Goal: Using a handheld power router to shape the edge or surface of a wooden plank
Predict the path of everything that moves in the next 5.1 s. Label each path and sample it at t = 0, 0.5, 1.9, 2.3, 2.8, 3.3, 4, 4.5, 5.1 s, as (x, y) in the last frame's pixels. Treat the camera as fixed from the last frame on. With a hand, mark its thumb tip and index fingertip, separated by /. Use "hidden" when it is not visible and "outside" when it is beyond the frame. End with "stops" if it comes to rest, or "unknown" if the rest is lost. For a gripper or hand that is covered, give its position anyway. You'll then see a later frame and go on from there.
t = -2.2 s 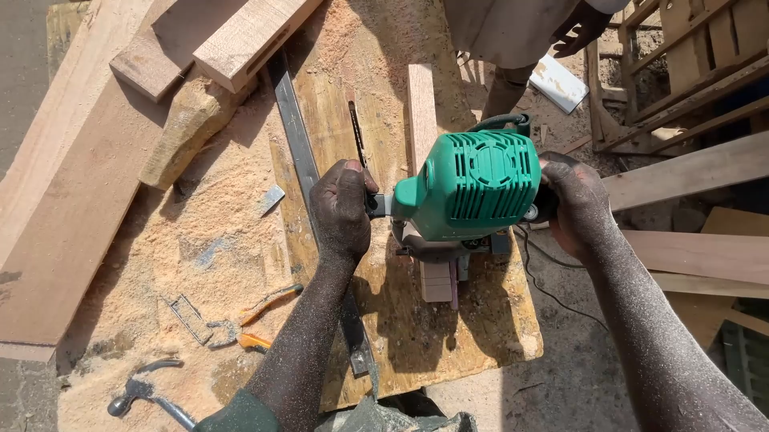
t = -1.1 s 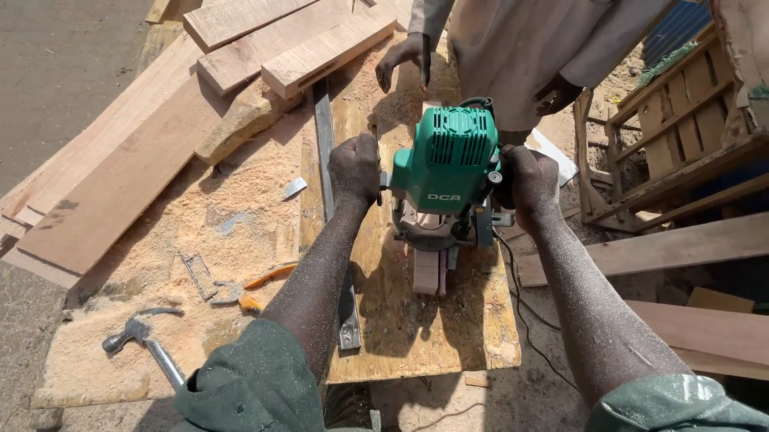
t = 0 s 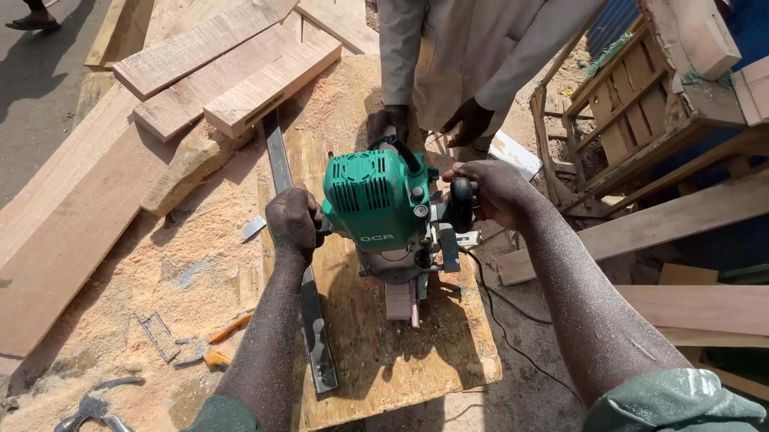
green power router: (386, 214) (367, 211) (409, 208) (403, 195) stops
left hand: (304, 188)/(312, 205) (294, 191)/(302, 207) (327, 181)/(336, 197) (321, 164)/(332, 185) (320, 169)/(333, 190) stops
right hand: (452, 170)/(445, 175) (431, 191)/(424, 182) (462, 177)/(459, 186) (456, 180)/(449, 173) (456, 176)/(449, 173) (446, 179)/(447, 179) (451, 177)/(451, 190) (455, 181)/(455, 189) (453, 171)/(455, 185)

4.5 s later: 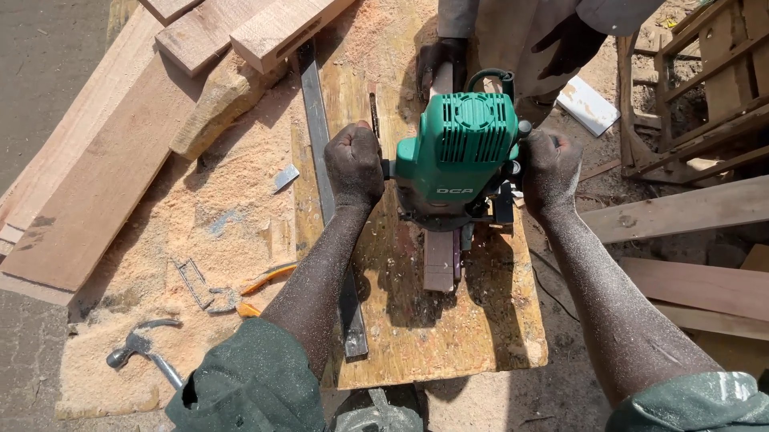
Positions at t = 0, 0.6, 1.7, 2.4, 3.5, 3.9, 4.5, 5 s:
green power router: (458, 158) (460, 155) (458, 251) (460, 257) (459, 244) (459, 226) (458, 190) (456, 173)
left hand: (361, 125)/(374, 150) (363, 121)/(372, 145) (357, 207)/(371, 229) (354, 217)/(367, 243) (354, 200)/(367, 226) (354, 185)/(369, 210) (360, 154)/(373, 176) (358, 143)/(372, 161)
right hand: (525, 139)/(523, 149) (529, 127)/(528, 145) (541, 228)/(532, 242) (539, 232)/(527, 238) (536, 213)/(531, 236) (534, 194)/(526, 217) (533, 158)/(528, 178) (530, 143)/(525, 161)

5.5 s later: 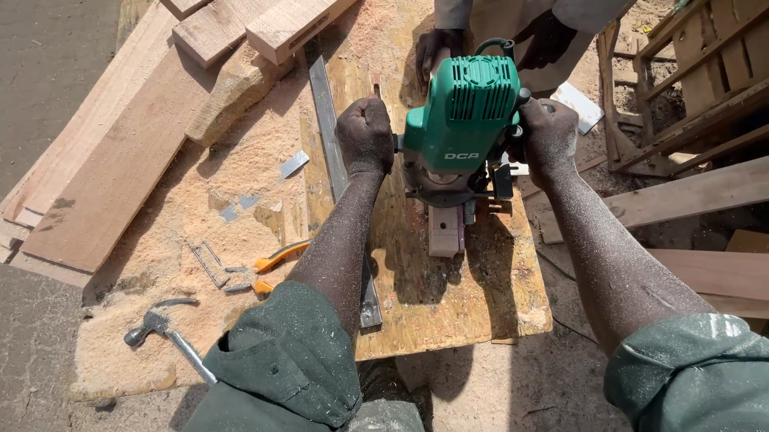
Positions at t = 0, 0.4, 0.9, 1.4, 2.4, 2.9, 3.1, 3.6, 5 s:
green power router: (463, 130) (463, 128) (463, 128) (462, 132) (472, 135) (467, 136) (468, 135) (466, 138) (469, 146)
left hand: (374, 101)/(384, 120) (374, 95)/(383, 113) (375, 96)/(384, 114) (373, 101)/(383, 119) (354, 104)/(359, 115) (398, 198)/(397, 229) (435, 200)/(423, 216) (422, 199)/(431, 223) (431, 139)/(402, 157)
right hand: (514, 101)/(517, 120) (518, 95)/(522, 117) (522, 97)/(526, 118) (520, 103)/(522, 119) (533, 111)/(534, 127) (536, 106)/(541, 130) (535, 105)/(541, 130) (537, 109)/(542, 130) (538, 113)/(541, 133)

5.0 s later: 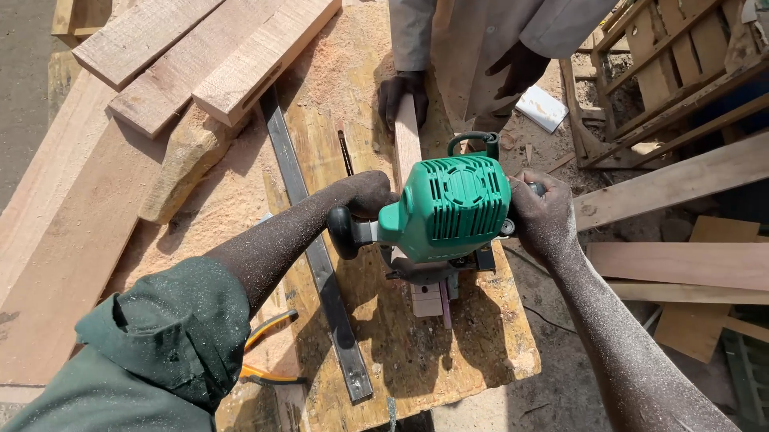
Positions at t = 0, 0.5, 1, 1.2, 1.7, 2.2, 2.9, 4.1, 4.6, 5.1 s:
left hand: (403, 195)/(375, 217) (418, 197)/(422, 186) (441, 196)/(438, 189) (452, 190)/(446, 194) (369, 165)/(374, 172) (419, 272)/(399, 258) (460, 311)/(394, 283) (361, 192)/(366, 216) (350, 196)/(364, 224) (348, 201)/(361, 225)
right hand: (507, 183)/(513, 201) (506, 181)/(513, 202) (503, 175)/(512, 196) (504, 173)/(512, 192) (500, 178)/(509, 200) (506, 192)/(515, 218) (509, 216)/(509, 221) (609, 176)/(573, 195) (511, 197)/(488, 206) (486, 198)/(480, 211)

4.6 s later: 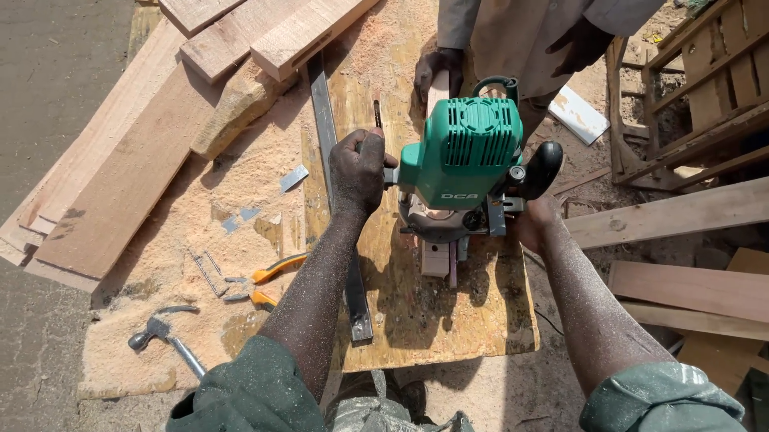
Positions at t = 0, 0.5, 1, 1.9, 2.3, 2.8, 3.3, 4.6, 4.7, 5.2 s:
green power router: (461, 166) (460, 166) (455, 171) (450, 179) (452, 180) (453, 181) (449, 179) (426, 134) (422, 132) (423, 128)
left hand: (377, 127)/(386, 157) (374, 132)/(383, 159) (372, 137)/(376, 164) (375, 143)/(383, 167) (395, 242)/(390, 237) (414, 247)/(408, 224) (408, 227)/(412, 225) (416, 158)/(407, 157) stops
right hand: (530, 170)/(506, 179) (504, 164)/(497, 178) (536, 4)/(527, 52) (434, 46)/(450, 102) (434, 52)/(463, 103) (432, 56)/(457, 104) (430, 59)/(451, 105) (427, 68)/(439, 88) stops

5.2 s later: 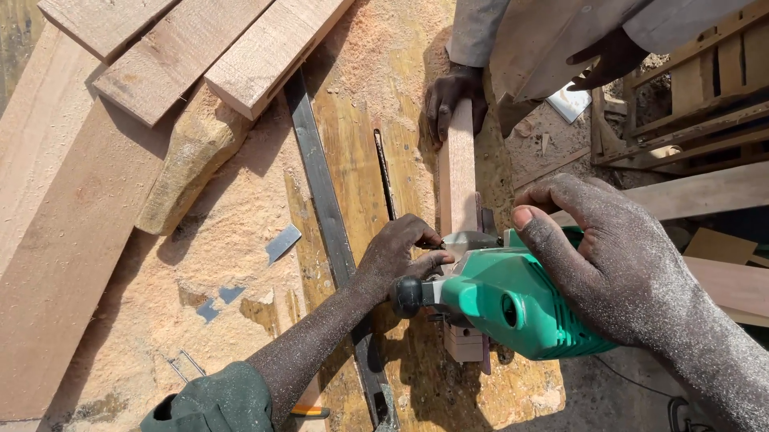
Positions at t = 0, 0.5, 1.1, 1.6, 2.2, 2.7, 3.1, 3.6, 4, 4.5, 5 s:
green power router: (517, 300) (513, 294) (538, 306) (516, 312) (497, 292) (488, 284) (481, 285) (482, 287) (495, 303) (554, 327) (530, 315)
left hand: (449, 251)/(436, 245) (443, 251)/(448, 241) (405, 275)/(436, 293) (396, 278)/(421, 299) (390, 281)/(420, 294) (382, 283)/(420, 284) (380, 283)/(417, 284) (383, 281)/(414, 287) (385, 288)/(416, 286) (433, 291)/(433, 306) (418, 288)/(432, 308)
right hand: (522, 214)/(517, 214) (517, 215)/(516, 207) (526, 170)/(532, 195) (475, 250)/(504, 237) (496, 259)/(501, 249) (488, 245)/(516, 254) (502, 263)/(507, 242) (496, 258)/(515, 248) (488, 251)/(522, 247) (717, 178)/(697, 201) (623, 275)/(605, 288)

